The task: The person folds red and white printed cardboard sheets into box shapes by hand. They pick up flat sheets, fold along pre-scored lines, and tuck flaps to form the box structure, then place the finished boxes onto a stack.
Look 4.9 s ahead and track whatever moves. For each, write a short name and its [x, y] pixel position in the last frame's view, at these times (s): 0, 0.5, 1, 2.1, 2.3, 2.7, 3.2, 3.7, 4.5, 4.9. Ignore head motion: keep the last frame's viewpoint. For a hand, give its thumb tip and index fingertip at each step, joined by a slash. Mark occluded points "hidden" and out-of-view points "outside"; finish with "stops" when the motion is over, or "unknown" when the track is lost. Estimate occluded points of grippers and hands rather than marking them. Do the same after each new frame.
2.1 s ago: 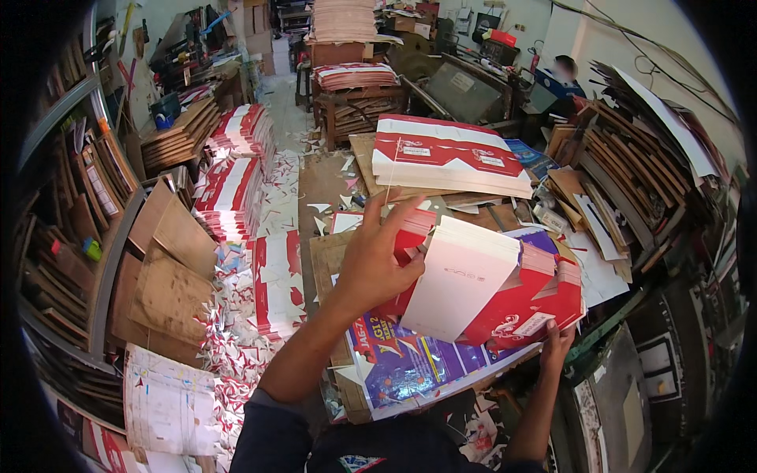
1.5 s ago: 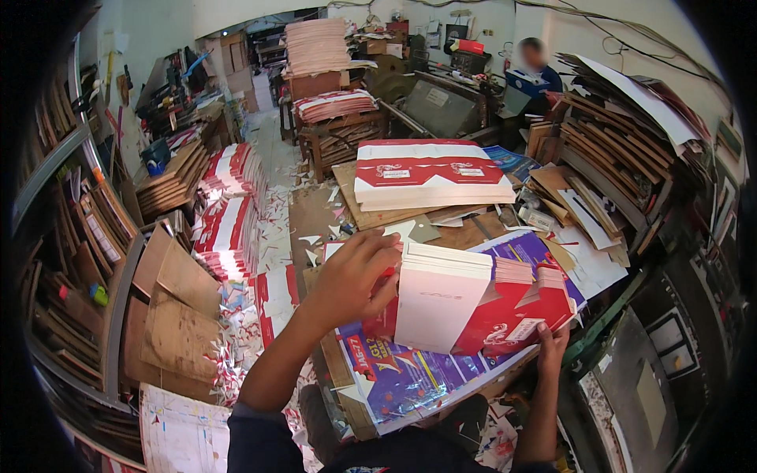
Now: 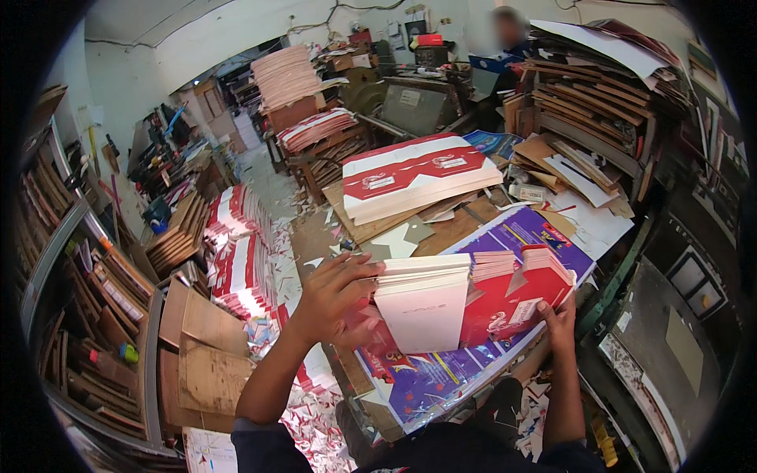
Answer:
stack of small red and white box blanks: [455, 304] [453, 303] [457, 307] [451, 301] [447, 297] [442, 306] [449, 319] [441, 329] [448, 327] [411, 330]
left hand: [370, 313]/[372, 290] [368, 298]/[360, 298] [384, 296]/[370, 286] [394, 325]/[380, 303] [391, 326]/[378, 307] [392, 346]/[381, 327] [394, 362]/[388, 347] [390, 367]/[362, 336] [379, 361]/[362, 338] [323, 355]/[323, 354]
right hand: [540, 305]/[554, 277] [540, 304]/[553, 276] [540, 308]/[555, 282] [536, 309]/[547, 280] [534, 307]/[546, 280] [526, 310]/[535, 282] [536, 328]/[535, 310] [553, 314]/[550, 294] [564, 299]/[557, 291] [522, 301]/[544, 305]

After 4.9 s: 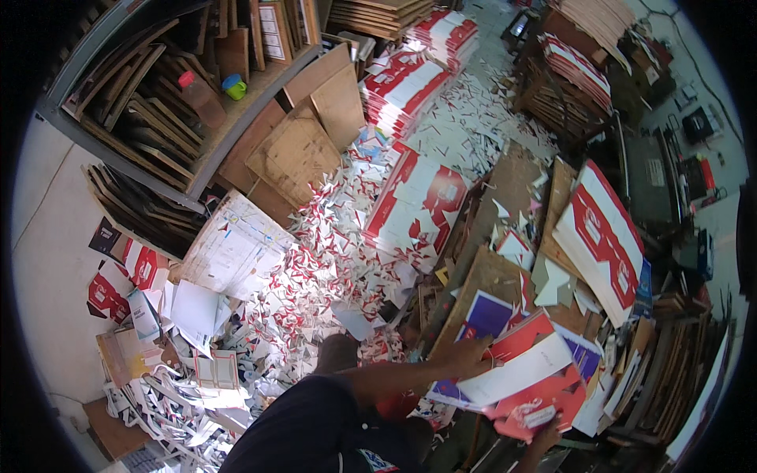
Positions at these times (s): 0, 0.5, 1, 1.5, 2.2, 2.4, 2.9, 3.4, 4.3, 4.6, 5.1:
stack of small red and white box blanks: [524, 376] [419, 393] [331, 469] [256, 451] [132, 297] [124, 268] [140, 261] stops
left hand: [497, 367]/[488, 349] [372, 361]/[364, 355] [250, 472]/[261, 470] [190, 446]/[205, 450] [101, 284]/[107, 290] [92, 257]/[95, 260] [122, 287]/[130, 288] [122, 278]/[128, 282] [149, 322]/[148, 323] [166, 355]/[170, 361] [176, 326]/[178, 325]
right hand: [554, 418]/[551, 424] [477, 427]/[483, 424] outside [293, 472]/[309, 471] [133, 298]/[145, 302] [126, 274]/[135, 276] [136, 266]/[144, 273] [139, 261]/[148, 259] [152, 294]/[161, 291] [203, 362]/[204, 359] [282, 455]/[303, 451]

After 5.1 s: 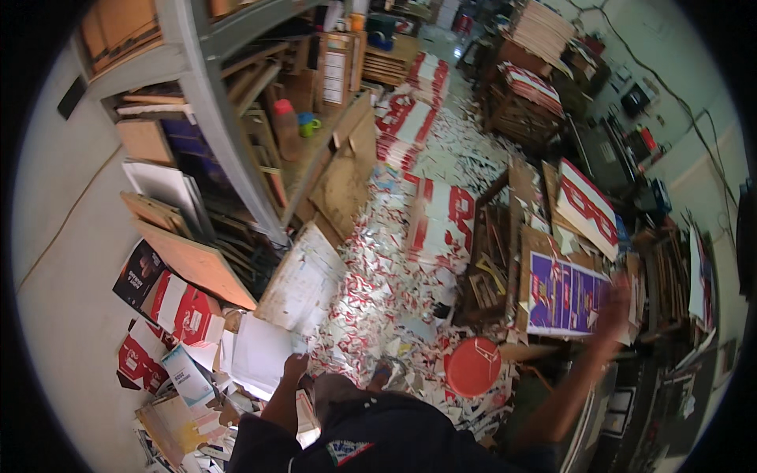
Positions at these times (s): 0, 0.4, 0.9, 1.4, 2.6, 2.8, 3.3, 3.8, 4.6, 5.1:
stack of large red and white die-cut sheets: [406, 121] [406, 121] [406, 121] [406, 121] [406, 121] [406, 121] [406, 121] [406, 121] [414, 125] [420, 134]
bunch of cardboard offcuts: hidden hidden hidden hidden hidden hidden hidden hidden [423, 88] [438, 101]
left hand: [311, 357]/[308, 358] [402, 335]/[392, 333] [357, 292]/[344, 291] [331, 224]/[319, 230] [433, 113]/[428, 118] [428, 94]/[422, 100] [428, 79]/[423, 86] [428, 101]/[426, 108] [416, 115]/[419, 122] [405, 118]/[411, 121]
right hand: [575, 301]/[580, 291] [651, 332]/[656, 325] [631, 261]/[635, 256] [599, 168]/[603, 168] [574, 85]/[581, 91] [494, 106]/[495, 112] [477, 100]/[475, 104] [445, 103]/[446, 106] [434, 88]/[435, 89] [444, 101]/[450, 107]

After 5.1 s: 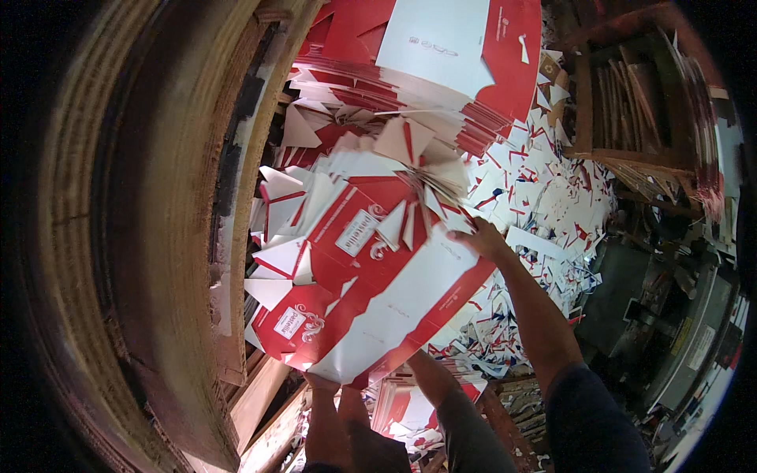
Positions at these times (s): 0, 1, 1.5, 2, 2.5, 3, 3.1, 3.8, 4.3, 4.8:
stack of large red and white die-cut sheets: [367, 278] [393, 357] [448, 470] outside outside outside outside outside outside outside
bunch of cardboard offcuts: [426, 183] [507, 247] outside hidden outside outside outside outside hidden hidden
left hand: [298, 360]/[322, 343] [285, 442]/[294, 423] outside unknown
right hand: [449, 235]/[468, 222] [510, 331]/[525, 297] outside unknown

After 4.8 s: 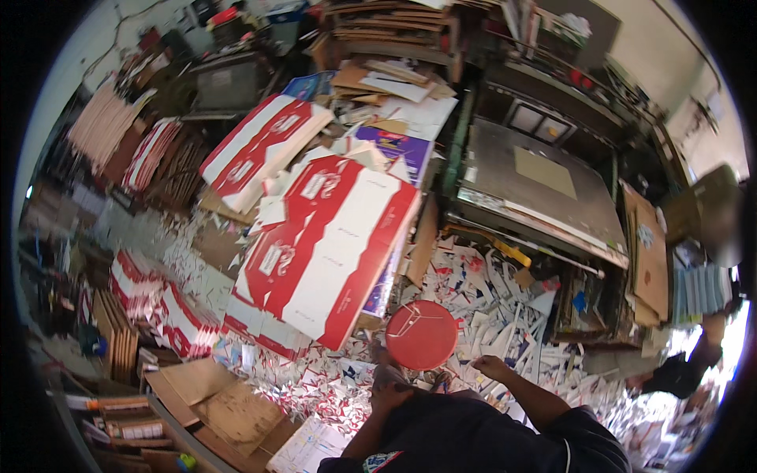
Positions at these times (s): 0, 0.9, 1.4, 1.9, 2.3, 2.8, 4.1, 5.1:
left hand: [411, 393]/[391, 381] [365, 358]/[366, 354] [358, 354]/[363, 351] [361, 352]/[368, 353] [357, 360]/[370, 362] [344, 361]/[348, 363] [321, 316]/[296, 320] [324, 318]/[298, 325]
right hand: [471, 366]/[475, 367] [432, 301]/[437, 307] [404, 285]/[405, 287] [400, 293]/[402, 295] [404, 303]/[407, 300] [386, 277]/[388, 276] [354, 164]/[361, 165] [361, 167]/[360, 159]

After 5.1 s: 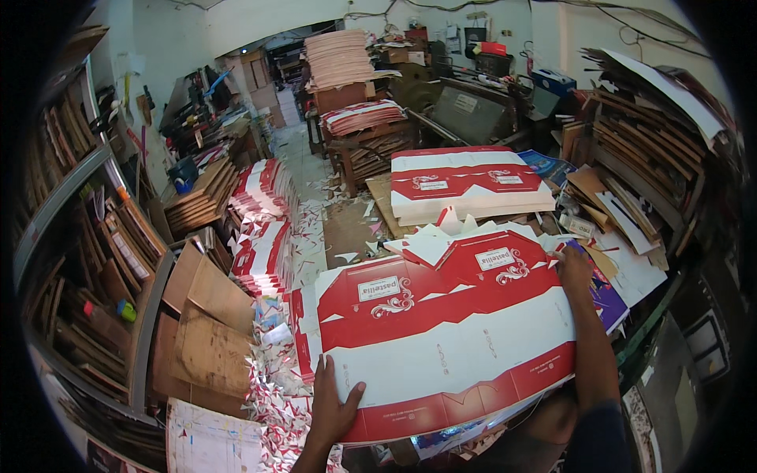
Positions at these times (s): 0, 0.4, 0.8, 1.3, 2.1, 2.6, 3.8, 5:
stack of large red and white die-cut sheets: [444, 331] [440, 333] [446, 340] [446, 341] [439, 331] [448, 322] [419, 244] [403, 245]
bunch of cardboard offcuts: [556, 247] [590, 248] [553, 237] hidden hidden hidden hidden hidden
left hand: [362, 386]/[325, 359] [351, 396]/[314, 369] [349, 415]/[315, 387] [344, 410]/[309, 383] [354, 369]/[330, 346] [348, 373]/[325, 351] [228, 330]/[214, 304] [254, 357]/[237, 325]
right hand: [558, 263]/[564, 253] [593, 256]/[602, 257] [559, 244]/[548, 210] [470, 328]/[475, 301] [553, 284]/[565, 283] [550, 270]/[560, 269] [594, 315]/[600, 287] [406, 213]/[346, 29]

